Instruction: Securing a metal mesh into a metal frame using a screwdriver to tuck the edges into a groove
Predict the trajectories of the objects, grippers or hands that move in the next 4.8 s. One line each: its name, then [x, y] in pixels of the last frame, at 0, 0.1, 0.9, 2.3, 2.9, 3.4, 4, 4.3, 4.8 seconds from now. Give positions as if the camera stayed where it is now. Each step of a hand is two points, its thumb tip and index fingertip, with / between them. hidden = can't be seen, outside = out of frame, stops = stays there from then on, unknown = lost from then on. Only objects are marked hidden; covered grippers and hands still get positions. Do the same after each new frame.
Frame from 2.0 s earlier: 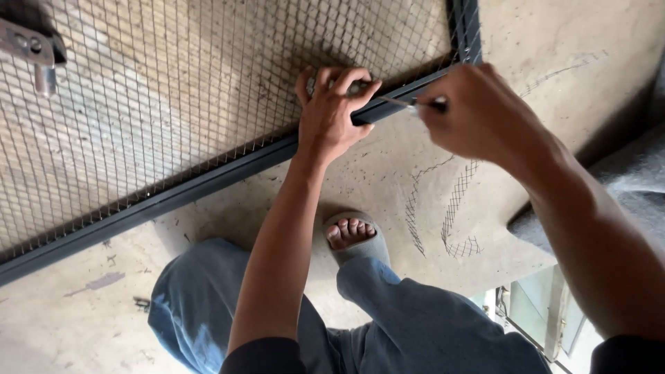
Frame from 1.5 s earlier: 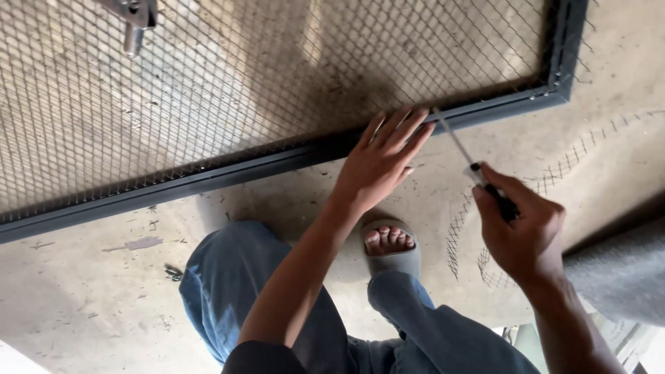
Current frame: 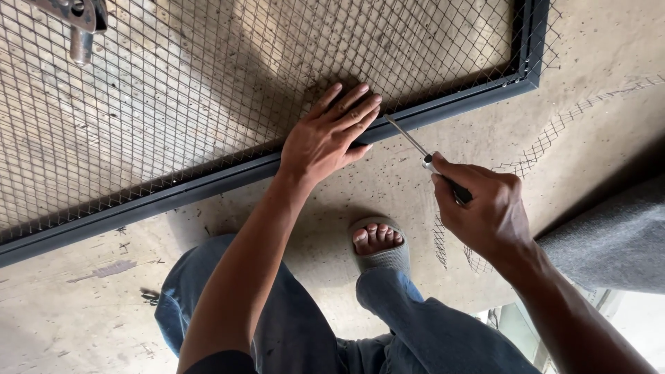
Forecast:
flathead screwdriver with black and clear handle: [427, 158] [427, 158] [421, 130] [428, 122] [423, 160] [415, 154] [383, 138] [384, 142] [405, 141]
left hand: [371, 145]/[377, 110] [371, 145]/[378, 110] [373, 144]/[379, 110] [382, 136]/[391, 107] [379, 141]/[370, 115] [378, 141]/[369, 119] [376, 141]/[370, 112] [376, 148]/[367, 119] [381, 134]/[376, 111]
right hand: [439, 174]/[427, 162] [436, 175]/[426, 165] [441, 146]/[454, 165] [437, 128]/[440, 141] [436, 176]/[425, 165] [425, 173]/[417, 167] [388, 187]/[390, 161] [375, 176]/[384, 167] [391, 167]/[396, 122]

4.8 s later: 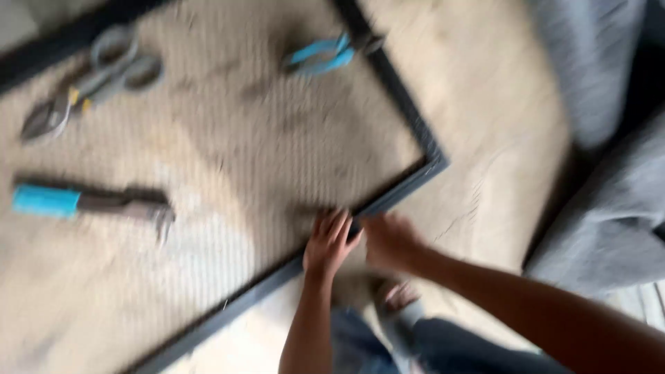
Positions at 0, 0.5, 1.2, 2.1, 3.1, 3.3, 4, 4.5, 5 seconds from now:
flathead screwdriver with black and clear handle: [373, 233] [386, 231] [377, 242] [362, 234] [366, 251] [363, 248] [359, 244] [359, 258] [352, 247]
left hand: [359, 230]/[349, 217] [342, 245]/[335, 220] [345, 241]/[338, 222] [344, 242]/[338, 222] [346, 244]/[332, 226] [345, 243]/[332, 226] [341, 243]/[330, 226] [335, 248]/[325, 231] [334, 248]/[323, 232]
right hand: [373, 252]/[365, 220] [399, 243]/[391, 232] [388, 252]/[377, 241] [372, 242]/[381, 249] [374, 260]/[365, 254] [374, 260]/[367, 258] [372, 254]/[363, 250] [371, 266]/[357, 255] [365, 265]/[364, 265]

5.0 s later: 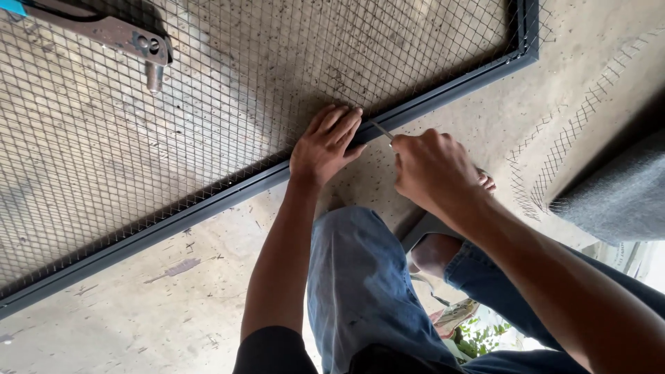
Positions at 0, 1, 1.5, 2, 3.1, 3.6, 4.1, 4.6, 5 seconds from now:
flathead screwdriver with black and clear handle: [393, 139] [394, 158] [395, 158] [362, 174] [524, 173] [609, 27] [604, 62] [618, 44] [607, 49]
left hand: [363, 140]/[357, 117] [334, 161]/[327, 133] [268, 176]/[230, 130] [331, 162]/[329, 112] [335, 164]/[337, 123] outside outside outside outside
right hand: [405, 162]/[402, 163] [402, 173]/[396, 158] [402, 176]/[397, 159] [372, 188]/[362, 176] [543, 191]/[524, 173] [615, 31]/[620, 59] [611, 67]/[608, 60] [629, 52]/[623, 44] [617, 61]/[610, 49]

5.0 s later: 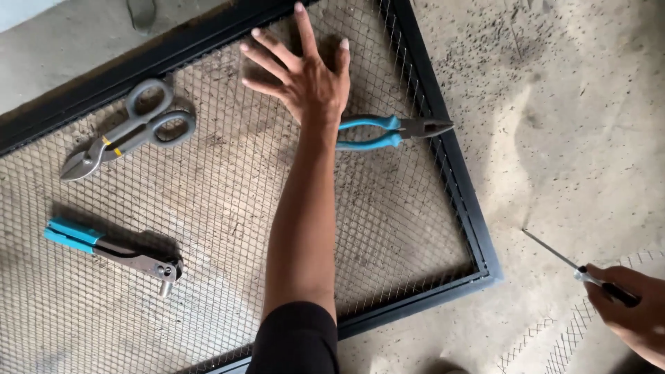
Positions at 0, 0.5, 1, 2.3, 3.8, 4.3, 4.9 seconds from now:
flathead screwdriver with black and clear handle: [579, 270] [580, 266] [581, 262] [486, 327] [477, 306] [477, 307] [477, 301]
left hand: [348, 41]/[296, 8] [319, 76]/[266, 37] [302, 89]/[259, 57] [438, 298]/[443, 256] [414, 262]/[434, 264] [415, 265]/[435, 263] [419, 271]/[435, 269]

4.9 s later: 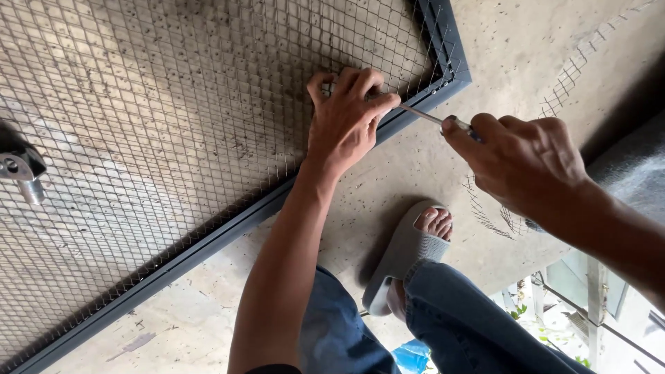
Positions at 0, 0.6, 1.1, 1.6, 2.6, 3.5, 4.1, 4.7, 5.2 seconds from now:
flathead screwdriver with black and clear handle: [444, 124] [452, 125] [467, 125] [466, 123] [426, 69] [421, 81] stops
left hand: [374, 114]/[391, 104] [386, 104]/[389, 100] [388, 90]/[381, 102] [386, 100]/[387, 96] [389, 106]/[394, 97] [371, 99]/[391, 103] stops
right hand: [479, 143]/[453, 121] [479, 131]/[458, 124] [492, 135]/[473, 125] [485, 136]/[478, 122] [437, 96]/[442, 59] [433, 103]/[439, 58] [437, 102]/[440, 58] [436, 103]/[439, 60] [438, 104]/[437, 64]

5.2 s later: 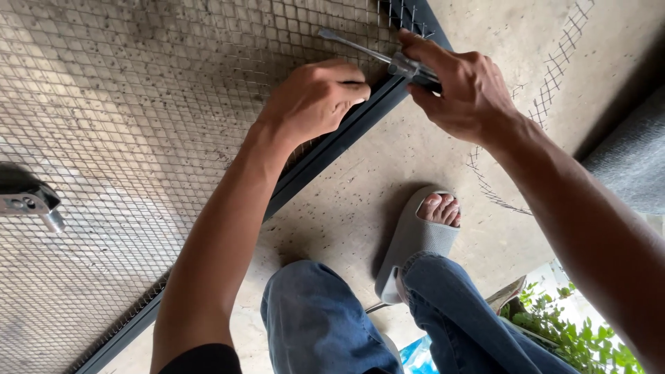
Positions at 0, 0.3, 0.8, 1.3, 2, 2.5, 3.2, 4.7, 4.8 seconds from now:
flathead screwdriver with black and clear handle: [393, 62] [389, 65] [398, 57] [400, 55] [442, 58] [436, 166] [478, 128] [438, 106] [433, 98]
left hand: [347, 92]/[365, 96] [363, 89]/[358, 95] [378, 80]/[388, 71] [389, 97]/[388, 64] [405, 93]/[383, 68] [405, 90]/[381, 63] [401, 98]/[383, 58] [406, 93]/[386, 62] [406, 93]/[386, 61]
right hand: [413, 83]/[403, 40] [413, 81]/[402, 36] [417, 80]/[406, 43] [416, 77]/[408, 38] [447, 104]/[446, 64] [446, 194]/[445, 162] [487, 153]/[482, 136] [460, 123]/[446, 116] [467, 109]/[463, 121]

